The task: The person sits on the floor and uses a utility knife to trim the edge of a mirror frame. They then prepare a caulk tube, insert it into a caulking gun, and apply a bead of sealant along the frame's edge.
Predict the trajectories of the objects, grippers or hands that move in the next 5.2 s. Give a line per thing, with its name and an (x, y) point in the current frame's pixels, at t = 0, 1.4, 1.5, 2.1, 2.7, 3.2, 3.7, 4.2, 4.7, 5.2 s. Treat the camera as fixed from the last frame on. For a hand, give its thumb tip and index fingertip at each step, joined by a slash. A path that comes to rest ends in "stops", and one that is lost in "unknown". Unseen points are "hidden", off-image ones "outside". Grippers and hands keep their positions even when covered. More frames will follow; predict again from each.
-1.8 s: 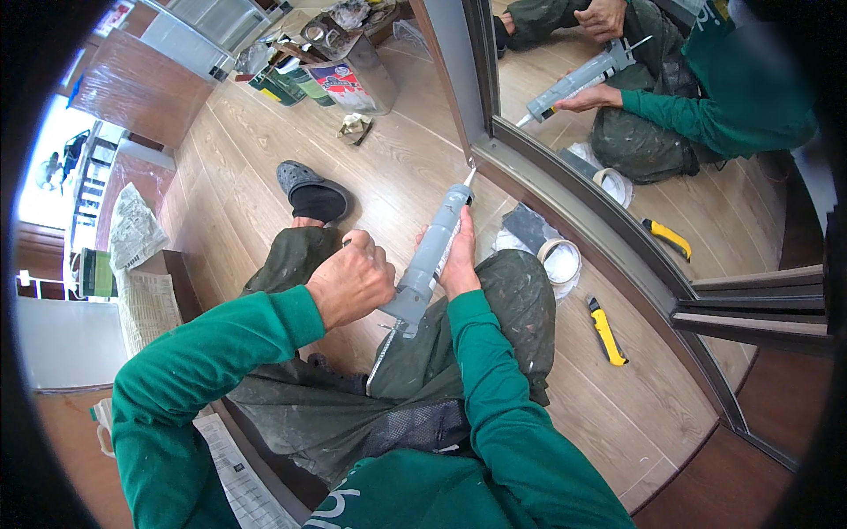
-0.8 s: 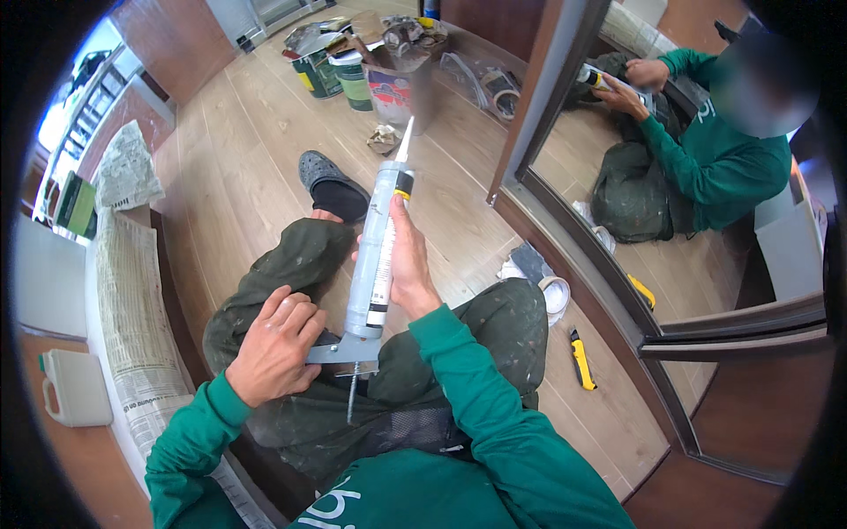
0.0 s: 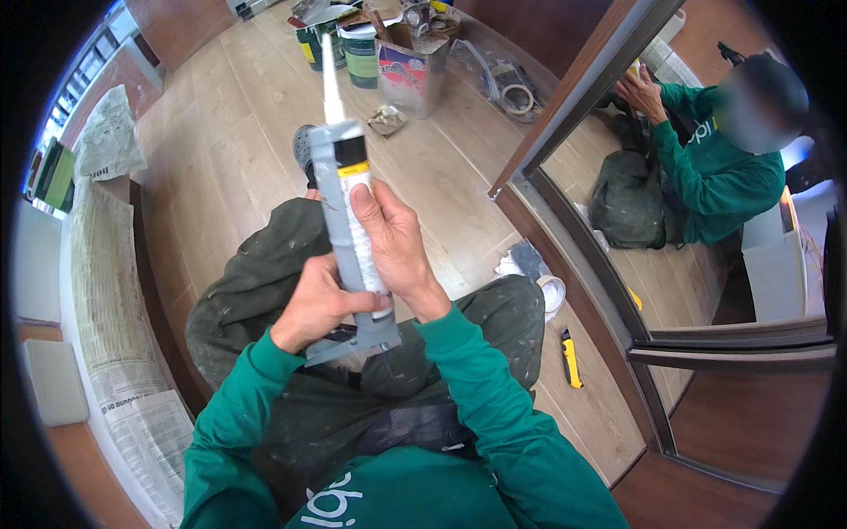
grey caulking gun with sealant tube: (355, 238) (272, 182) (269, 174) (254, 146) (381, 181) (383, 194) stops
left hand: (382, 300)/(376, 270) (341, 290)/(296, 221) (338, 289)/(288, 223) (319, 266)/(263, 199) (390, 253)/(372, 199) (376, 257)/(371, 211) (371, 260)/(368, 215) (366, 264)/(362, 212) (317, 208)/(303, 176) (293, 202)/(267, 219)
right hand: (358, 194)/(348, 187) (376, 323)/(376, 320) (375, 327)/(375, 324) (426, 358)/(425, 349) (419, 320)/(416, 317) (388, 321)/(390, 322) (393, 314)/(397, 313) (464, 242)/(465, 233) (477, 215)/(488, 211) (472, 207)/(484, 206)

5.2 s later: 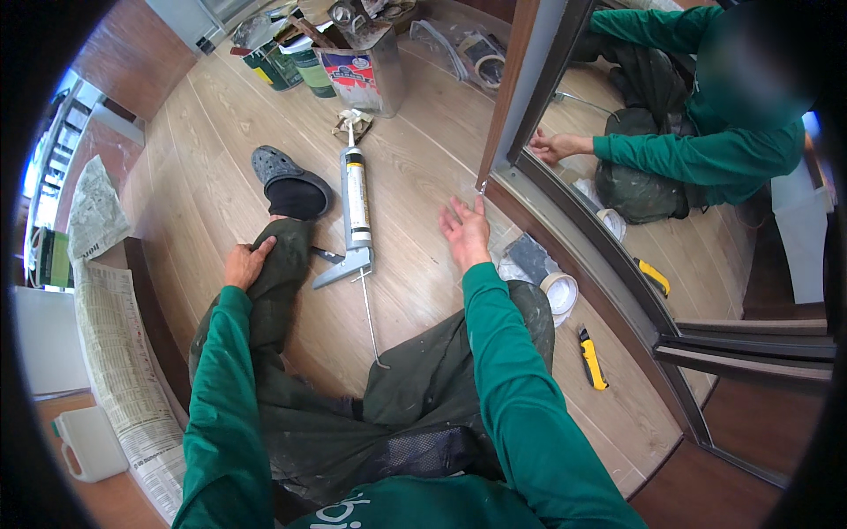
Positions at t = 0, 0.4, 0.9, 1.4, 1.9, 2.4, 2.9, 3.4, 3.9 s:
right hand: (462, 205)/(478, 199) (466, 198)/(474, 193) (471, 196)/(474, 188) (469, 198)/(476, 191) (465, 212)/(481, 199) (454, 200)/(476, 194) (448, 186)/(452, 190) (440, 200)/(459, 190) (464, 203)/(474, 196)

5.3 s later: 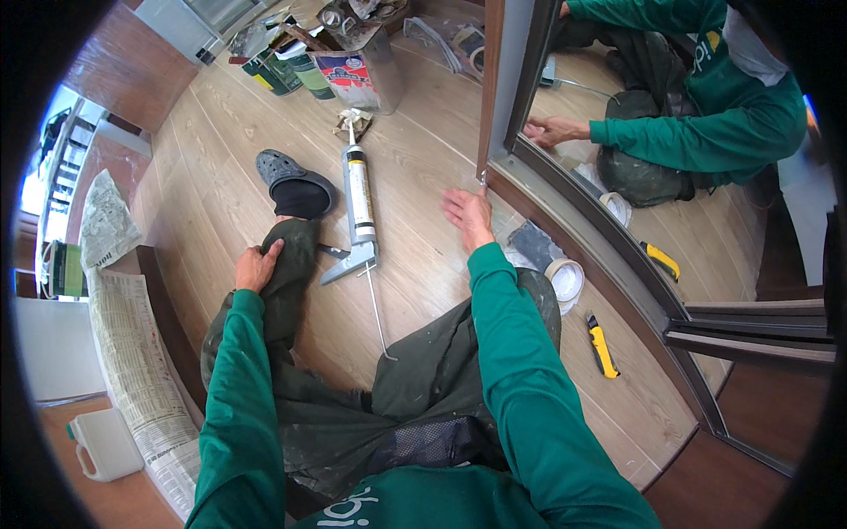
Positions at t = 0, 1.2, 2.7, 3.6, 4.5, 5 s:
right hand: (460, 187)/(458, 187) (458, 195)/(483, 174) (461, 198)/(484, 174) (453, 180)/(484, 166) (464, 187)/(483, 175) (455, 181)/(473, 168)

